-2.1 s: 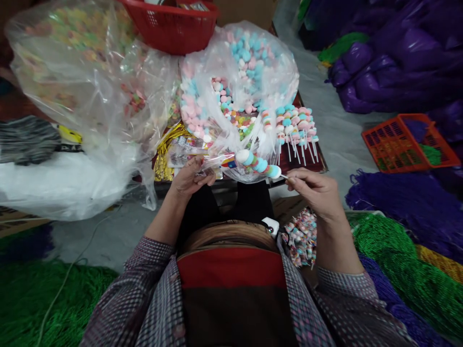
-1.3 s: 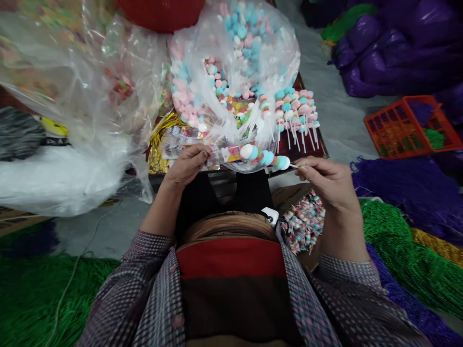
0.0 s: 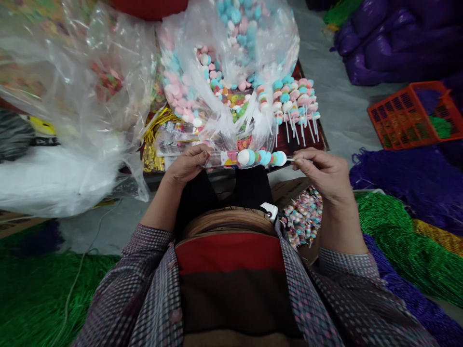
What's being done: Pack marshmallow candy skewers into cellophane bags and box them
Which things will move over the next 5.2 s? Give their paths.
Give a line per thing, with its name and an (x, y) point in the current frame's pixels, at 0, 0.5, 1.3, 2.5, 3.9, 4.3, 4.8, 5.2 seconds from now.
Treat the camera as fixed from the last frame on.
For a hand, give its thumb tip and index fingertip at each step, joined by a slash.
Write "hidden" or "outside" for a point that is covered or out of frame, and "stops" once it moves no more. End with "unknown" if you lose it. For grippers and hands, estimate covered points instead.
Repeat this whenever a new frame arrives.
white-tipped marshmallow skewer: (262, 158) (259, 120) (246, 107) (281, 117) (246, 160) (236, 161) (230, 143) (230, 140)
printed cellophane bag: (216, 158) (229, 159) (229, 161) (214, 152) (222, 159) (219, 157) (220, 132) (220, 131)
left hand: (208, 156)/(208, 158) (217, 155)/(218, 159) (224, 160)/(223, 163) (206, 146)/(203, 152) (214, 145)/(216, 149) (207, 131)/(220, 145) (224, 126)/(227, 127) (237, 141)/(232, 147)
right hand: (296, 161)/(293, 161) (271, 155)/(269, 151) (257, 151)/(258, 149) (275, 162)/(275, 158) (276, 165)/(276, 164) (262, 168)/(261, 171) (251, 163)/(248, 166) (248, 165)/(240, 164)

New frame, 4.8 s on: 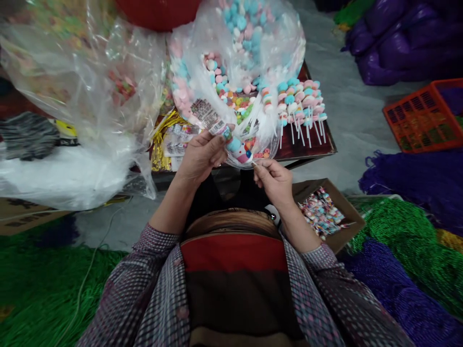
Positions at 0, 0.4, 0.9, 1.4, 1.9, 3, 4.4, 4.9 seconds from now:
white-tipped marshmallow skewer: (233, 145) (232, 142) (218, 142) (218, 130) (224, 116) (231, 142) (132, 134) (136, 132)
printed cellophane bag: (223, 134) (223, 132) (213, 135) (215, 127) (222, 113) (233, 139) (129, 131) (133, 128)
left hand: (227, 128)/(230, 129) (238, 142)/(234, 148) (230, 129)/(230, 121) (234, 149)/(236, 159) (227, 144)/(233, 143) (232, 157)/(226, 163) (143, 145)/(150, 155) (146, 140)/(153, 153)
right hand: (253, 164)/(251, 167) (249, 165)/(243, 165) (240, 167)/(235, 159) (239, 163)/(237, 141) (239, 164)/(229, 150) (222, 142)/(223, 137) (178, 120)/(181, 123) (180, 121)/(188, 125)

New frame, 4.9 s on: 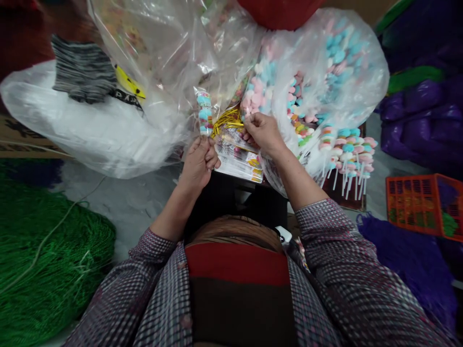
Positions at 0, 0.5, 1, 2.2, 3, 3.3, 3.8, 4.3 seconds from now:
white-tipped marshmallow skewer: (205, 116) (227, 120) (238, 124) (270, 139) (266, 162) (275, 167) (260, 140) (261, 170)
printed cellophane bag: (204, 111) (227, 116) (239, 120) (271, 136) (266, 161) (275, 167) (259, 137) (261, 170)
gold twist tie: (237, 122) (224, 139) (232, 144) (259, 159) hidden hidden (269, 162) (266, 165)
left hand: (209, 128)/(211, 144) (226, 138)/(222, 146) (230, 139)/(229, 152) (259, 149)/(252, 166) (264, 162)/(264, 160) (278, 159)/(297, 165) unknown
right hand: (239, 118)/(244, 126) (227, 138)/(230, 145) (232, 144)/(235, 153) (260, 161)/(258, 166) (273, 161)/(270, 168) (279, 159)/(276, 167) (277, 157)/(272, 166) (276, 162)/(270, 169)

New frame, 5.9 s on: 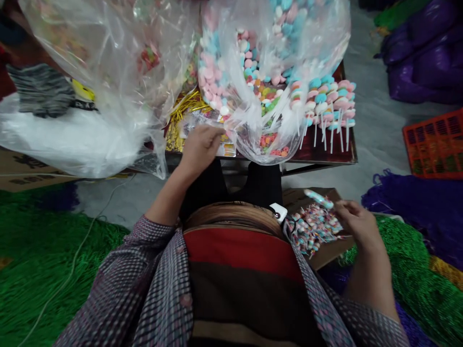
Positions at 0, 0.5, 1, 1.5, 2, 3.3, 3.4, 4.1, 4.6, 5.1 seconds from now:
printed cellophane bag: hidden (212, 130) (214, 114) (241, 138) (247, 145) (244, 145) (244, 145) (235, 140) (229, 146) (218, 142)
printed cellophane bag: hidden hidden hidden hidden hidden hidden hidden hidden (232, 160) (224, 168)
blue-tipped marshmallow skewer: hidden hidden hidden hidden hidden hidden hidden (311, 99) (300, 96) (274, 132)
left hand: (221, 138)/(227, 137) (219, 128)/(214, 130) (204, 106)/(208, 114) (239, 138)/(238, 126) (247, 145)/(235, 155) (238, 138)/(231, 153) (242, 141)/(235, 151) (218, 130)/(217, 139) (221, 135)/(217, 140) (216, 133)/(212, 139)

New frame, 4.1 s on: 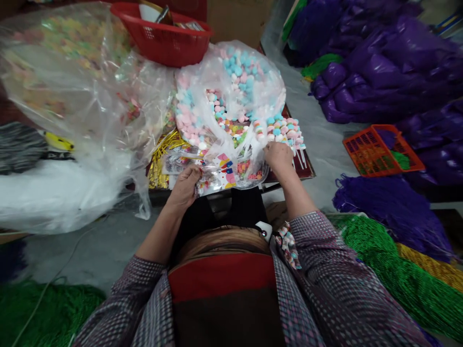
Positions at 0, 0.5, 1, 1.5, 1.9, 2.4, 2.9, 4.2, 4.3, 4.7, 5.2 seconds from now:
printed cellophane bag: (216, 173) (211, 179) (201, 175) (202, 172) (203, 174) (207, 179) (212, 177) (222, 179) (222, 180) (220, 177) (219, 177)
printed cellophane bag: hidden (216, 191) (209, 199) (211, 197) (212, 200) (213, 202) (213, 198) (220, 194) (219, 194) (217, 191) (215, 191)
blue-tipped marshmallow skewer: (271, 133) (263, 131) (246, 164) (244, 172) (244, 175) (247, 178) (260, 143) (236, 127) (237, 126) (222, 135) (229, 144)
left hand: (200, 168)/(200, 173) (203, 172)/(200, 174) (198, 169)/(195, 173) (201, 175)/(194, 178) (202, 178)/(194, 180) (202, 181)/(199, 182) (203, 179)/(203, 179) (215, 180)/(216, 183) (215, 180)/(217, 182) (214, 179)/(214, 183) (214, 175)/(214, 176)
right hand: (266, 148)/(267, 149) (268, 148)/(265, 149) (271, 181)/(266, 181) (269, 185)/(265, 186) (267, 186)/(264, 186) (270, 185)/(267, 185) (265, 172)/(260, 172) (245, 161)/(244, 163) (245, 162)/(243, 164) (237, 169)/(234, 170) (236, 175)/(233, 176)

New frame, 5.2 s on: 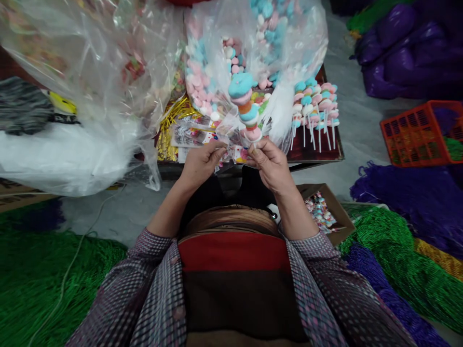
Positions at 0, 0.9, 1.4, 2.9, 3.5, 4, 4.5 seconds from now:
printed cellophane bag: (231, 151) (214, 146) (220, 150) (220, 152) (218, 140) (226, 126) (228, 127)
printed cellophane bag: (226, 167) (221, 166) (226, 167) (211, 168) (207, 134) (207, 111) (211, 101)
blue-tipped marshmallow skewer: (247, 110) (267, 145) (262, 155) (247, 157) (235, 148) (237, 138) (232, 141)
left hand: (226, 149)/(226, 150) (205, 142)/(206, 147) (213, 145)/(212, 148) (217, 149)/(225, 146) (184, 100)/(227, 121) (206, 107)/(227, 116) (236, 133)/(237, 132)
right hand: (252, 149)/(248, 152) (290, 163)/(285, 160) (292, 166)/(286, 162) (275, 167)/(271, 168) (255, 167)/(251, 172) (254, 166)/(250, 171) (248, 164)/(243, 170)

